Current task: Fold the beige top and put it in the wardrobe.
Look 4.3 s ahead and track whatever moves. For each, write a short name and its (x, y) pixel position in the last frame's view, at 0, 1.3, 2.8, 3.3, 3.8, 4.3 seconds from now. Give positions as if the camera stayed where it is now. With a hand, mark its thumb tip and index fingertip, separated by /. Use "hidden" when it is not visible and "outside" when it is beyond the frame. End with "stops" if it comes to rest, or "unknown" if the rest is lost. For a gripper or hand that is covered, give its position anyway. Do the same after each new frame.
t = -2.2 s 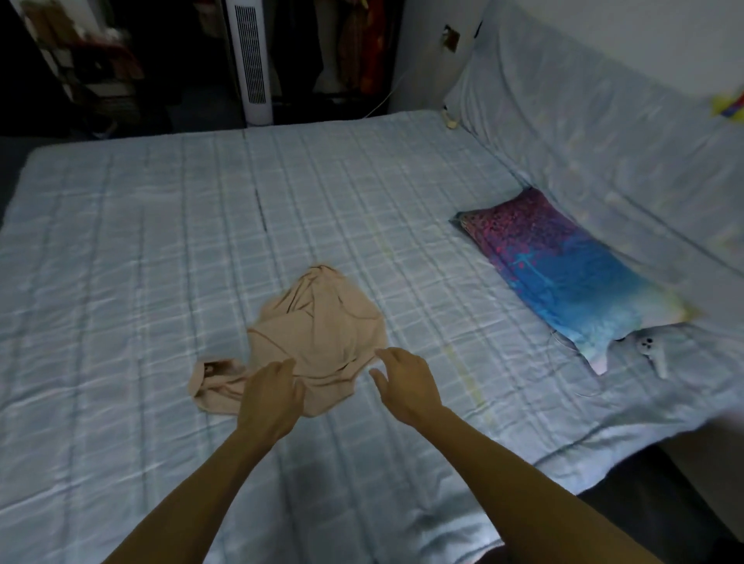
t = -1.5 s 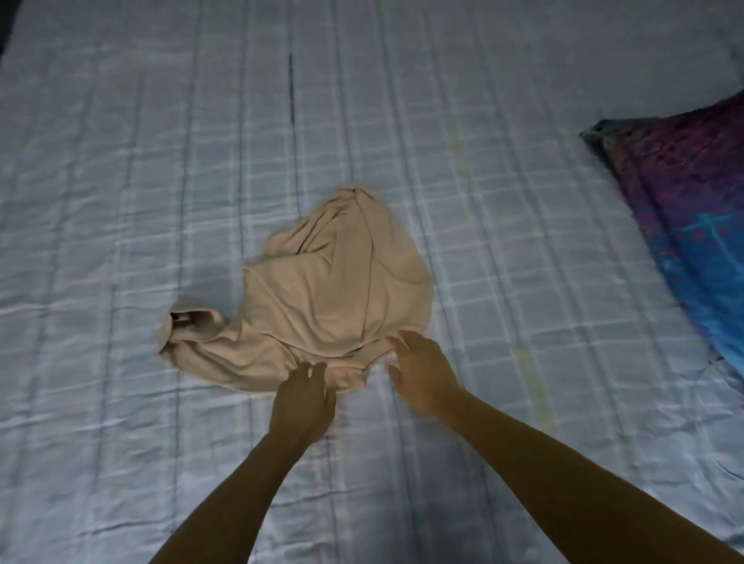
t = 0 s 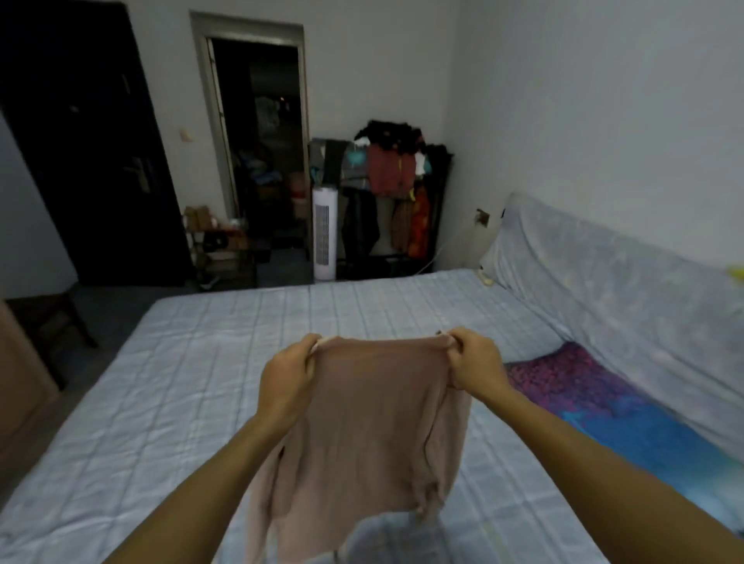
beige long-sleeved top: (366, 430) (474, 453) (471, 559) (424, 503) (383, 494) (381, 502)
left hand: (316, 349)/(328, 346) (454, 268)/(419, 241) (364, 391)/(339, 417) (356, 376)/(331, 391) (361, 460)/(347, 454) (370, 557)/(354, 534)
right hand: (447, 342)/(443, 347) (486, 268)/(478, 290) (599, 344)/(604, 351) (454, 364)/(457, 370) (395, 462)/(395, 443) (408, 529)/(410, 508)

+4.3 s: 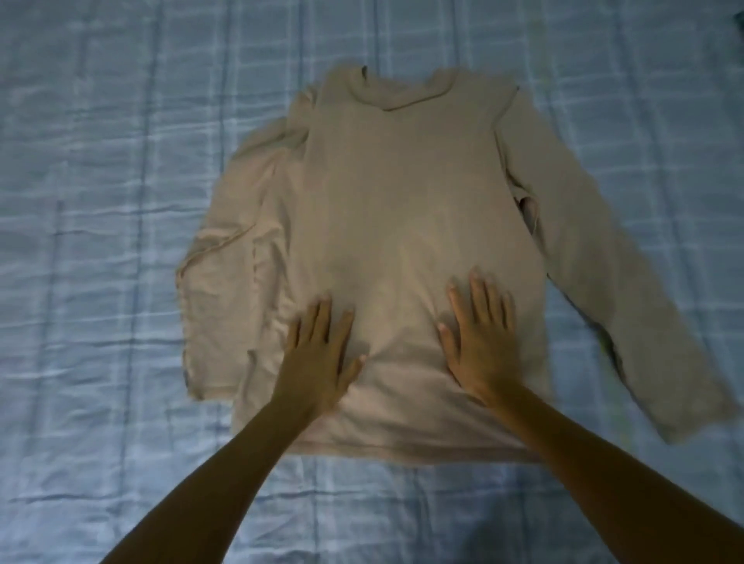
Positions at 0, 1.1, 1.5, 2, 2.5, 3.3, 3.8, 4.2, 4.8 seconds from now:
beige long-sleeved top: (401, 273) (386, 293) (373, 300) (408, 291) (407, 279) (378, 298) (356, 300) (368, 295) (377, 286)
left hand: (364, 351)/(347, 308) (209, 345)/(162, 323) (218, 280)/(230, 279) (353, 366)/(351, 325) (353, 377)/(344, 345) (338, 453)/(325, 406) (262, 402)/(259, 397) (370, 451)/(378, 422) (354, 446)/(368, 415)
right hand: (442, 320)/(455, 285) (469, 446)/(473, 427) (396, 399)/(398, 378) (618, 376)/(658, 370) (678, 357)/(675, 355) (465, 441)/(487, 404) (371, 454)/(374, 428) (393, 457)/(392, 427) (379, 463)/(370, 408)

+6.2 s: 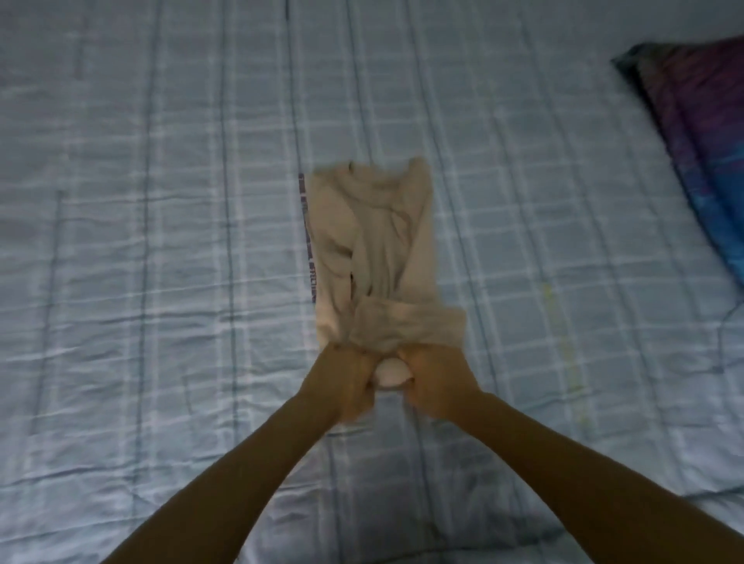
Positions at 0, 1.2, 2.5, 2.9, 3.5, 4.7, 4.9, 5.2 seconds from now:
beige long-sleeved top: (378, 279) (381, 254) (373, 249) (369, 227) (141, 114) hidden hidden hidden
left hand: (369, 377)/(377, 367) (353, 255)/(350, 228) (380, 296)/(359, 238) (336, 250)/(346, 220) (43, 242)/(13, 96) unknown
right hand: (391, 375)/(391, 356) (409, 255)/(404, 215) (387, 291)/(385, 228) (398, 234)/(385, 215) (262, 150)/(145, 50) unknown

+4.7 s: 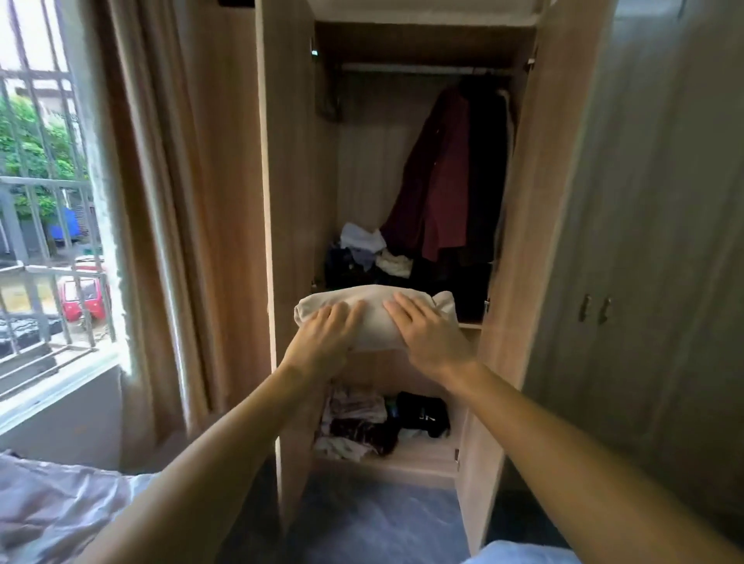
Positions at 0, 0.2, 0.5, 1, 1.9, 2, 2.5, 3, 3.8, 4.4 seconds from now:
beige long-sleeved top: (374, 316) (356, 302) (373, 291) (389, 276) (365, 280) (360, 287) (357, 294) (359, 277) stops
wooden wardrobe door: (288, 256) (288, 256) (288, 256) (288, 256) (288, 256) (288, 256) (288, 256) (288, 256) (288, 256) (287, 207)
left hand: (338, 354)/(355, 308) (324, 325)/(337, 291) (344, 306)/(357, 280) (374, 285)/(383, 264) (351, 282)/(361, 269) (350, 295)/(355, 277) (354, 308)/(357, 284) (365, 283)/(364, 277) (329, 277)/(326, 271) (266, 239)/(252, 234)
right hand: (416, 345)/(393, 309) (390, 326)/(369, 294) (402, 313)/(384, 282) (410, 289)/(401, 266) (380, 289)/(373, 273) (371, 293)/(369, 280) (365, 302)/(365, 295) (376, 273)/(377, 265) (349, 277)/(347, 270) (288, 247)/(291, 241)

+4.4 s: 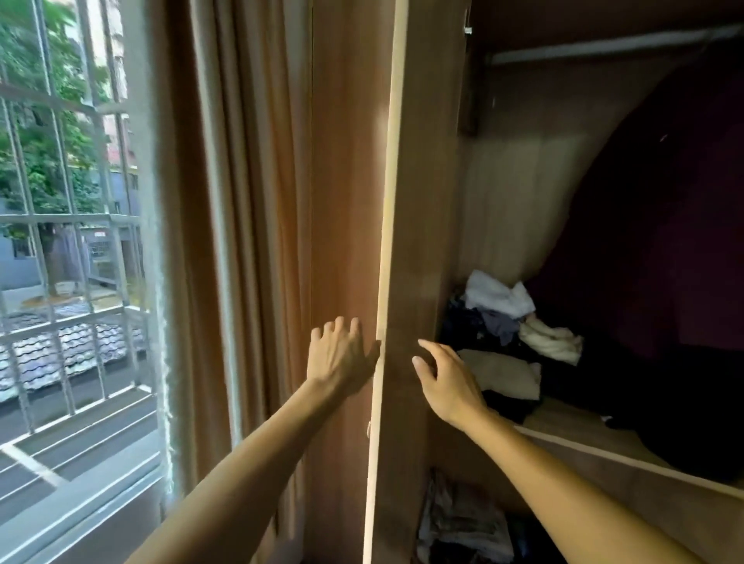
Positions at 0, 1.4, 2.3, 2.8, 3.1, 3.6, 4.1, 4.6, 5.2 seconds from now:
wooden wardrobe door: (413, 267) (500, 271) (498, 259) (509, 271) stops
wooden wardrobe door: outside outside outside outside outside outside outside outside (743, 305)
left hand: (379, 335)/(355, 320) (596, 363)/(583, 320) (598, 350)/(601, 305) (653, 356)/(644, 329) outside outside outside outside (603, 353)/(594, 334)
right hand: (418, 353)/(420, 336) (632, 359)/(628, 347) (625, 337)/(628, 328) (685, 372)/(690, 363) outside outside outside outside (629, 349)/(655, 319)

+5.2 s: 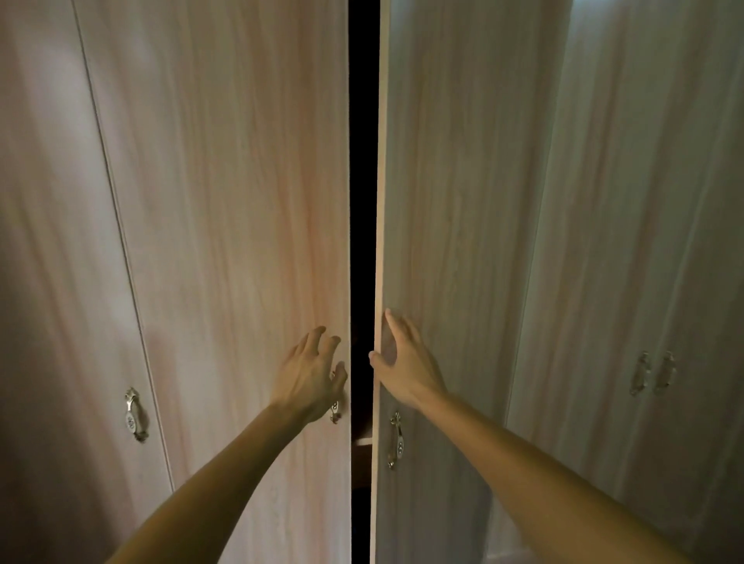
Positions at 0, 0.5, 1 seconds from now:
wooden wardrobe door: (457, 273) (443, 265) (445, 267)
left hand: (346, 358)/(338, 334) (336, 332)/(331, 311) (324, 335)/(318, 315)
right hand: (369, 347)/(389, 304) (344, 321)/(363, 290) (351, 326)/(361, 299)

